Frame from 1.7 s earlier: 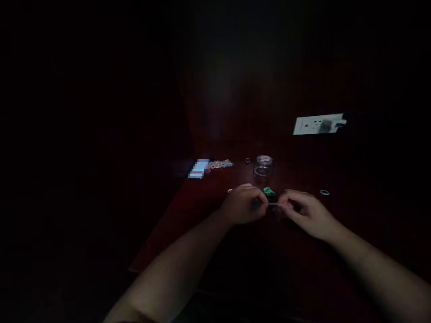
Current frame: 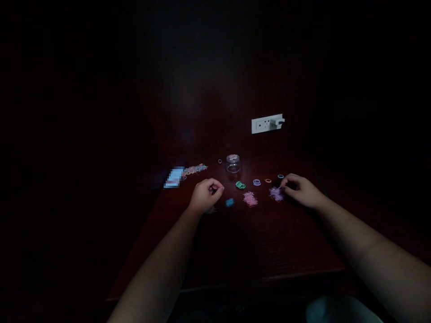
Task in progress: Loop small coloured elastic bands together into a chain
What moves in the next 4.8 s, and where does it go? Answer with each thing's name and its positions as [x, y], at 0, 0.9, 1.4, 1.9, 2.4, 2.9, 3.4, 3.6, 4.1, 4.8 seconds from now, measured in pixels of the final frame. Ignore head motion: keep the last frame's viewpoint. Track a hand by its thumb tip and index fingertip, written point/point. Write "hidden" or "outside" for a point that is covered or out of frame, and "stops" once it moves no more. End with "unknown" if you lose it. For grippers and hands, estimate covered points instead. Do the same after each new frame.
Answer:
small pink elastic band: hidden hidden hidden hidden hidden [198, 178] [240, 180] [243, 181] [244, 186] [244, 186]
left hand: [222, 188]/[221, 189] [221, 187]/[221, 189] [193, 185]/[194, 185] [199, 185]/[202, 181] [202, 179]/[200, 174] [196, 181]/[197, 179] [235, 183]/[237, 182] [238, 182]/[240, 180] [237, 188]/[240, 186] [239, 187]/[241, 186]
right hand: [283, 188]/[282, 189] [279, 184]/[283, 188] [283, 178]/[287, 184] [234, 230]/[243, 235] [225, 227]/[236, 231] [243, 197]/[256, 206] [246, 187]/[243, 181] [249, 183]/[247, 184] [249, 186]/[248, 188] [248, 188]/[248, 189]

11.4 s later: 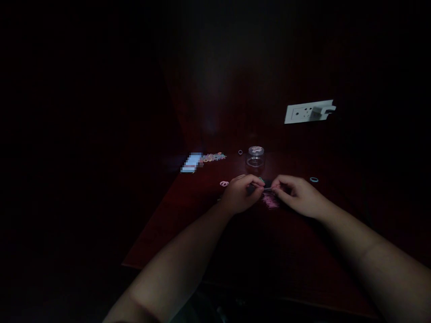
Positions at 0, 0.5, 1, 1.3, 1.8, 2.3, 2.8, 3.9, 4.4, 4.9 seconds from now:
right hand: [272, 189]/[274, 194] [270, 190]/[272, 195] [272, 189]/[273, 193] [272, 190]/[274, 193] [273, 189]/[274, 192] [275, 195]/[275, 198] [277, 196]/[273, 198] [273, 193]/[267, 191] [271, 196]/[268, 200] [271, 196]/[268, 200]

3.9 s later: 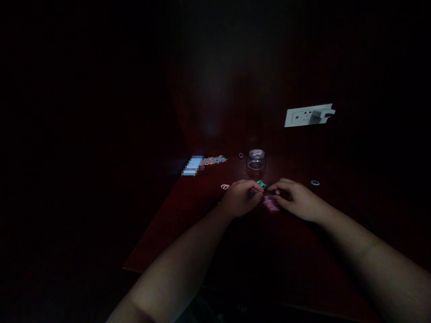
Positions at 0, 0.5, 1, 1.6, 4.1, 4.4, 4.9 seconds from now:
left hand: [261, 194]/[263, 192] [261, 194]/[263, 193] [260, 193]/[262, 192] [218, 169]/[219, 168] [208, 168]/[211, 165] [208, 167]/[209, 165] [211, 171]/[211, 172]
right hand: [274, 196]/[268, 194] [272, 199]/[269, 204] [272, 199]/[269, 203] [272, 193]/[275, 200] unknown

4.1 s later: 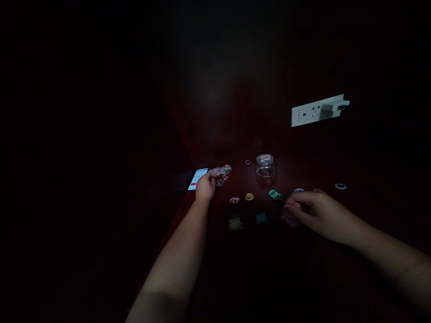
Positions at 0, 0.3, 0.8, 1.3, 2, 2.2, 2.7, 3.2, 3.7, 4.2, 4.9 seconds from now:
small blue elastic band: hidden hidden hidden hidden hidden [247, 180] [280, 200] [281, 206] stops
left hand: [213, 180]/[217, 177] [213, 179]/[214, 177] [217, 183]/[218, 184] [216, 180]/[216, 180] [223, 176]/[223, 175] [245, 182]/[243, 181] [276, 201]/[276, 200] [282, 212]/[280, 205] [276, 208]/[277, 207] [276, 207]/[277, 208] [275, 211]/[275, 211]

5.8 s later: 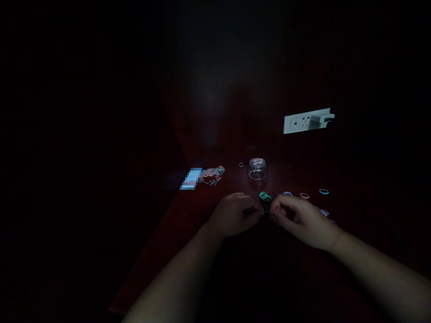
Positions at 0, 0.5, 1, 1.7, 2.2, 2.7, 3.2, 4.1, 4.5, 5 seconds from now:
small blue elastic band: [267, 213] [245, 211] [246, 215] [248, 214] [248, 217] [247, 217] [253, 220] hidden hidden hidden
left hand: [262, 214]/[264, 214] [243, 210]/[245, 211] [243, 214]/[246, 215] [246, 216]/[246, 216] [246, 219]/[247, 218] [244, 216]/[245, 212] [253, 227]/[255, 216] [247, 209]/[247, 211] [209, 189]/[213, 187] [215, 191]/[218, 184]

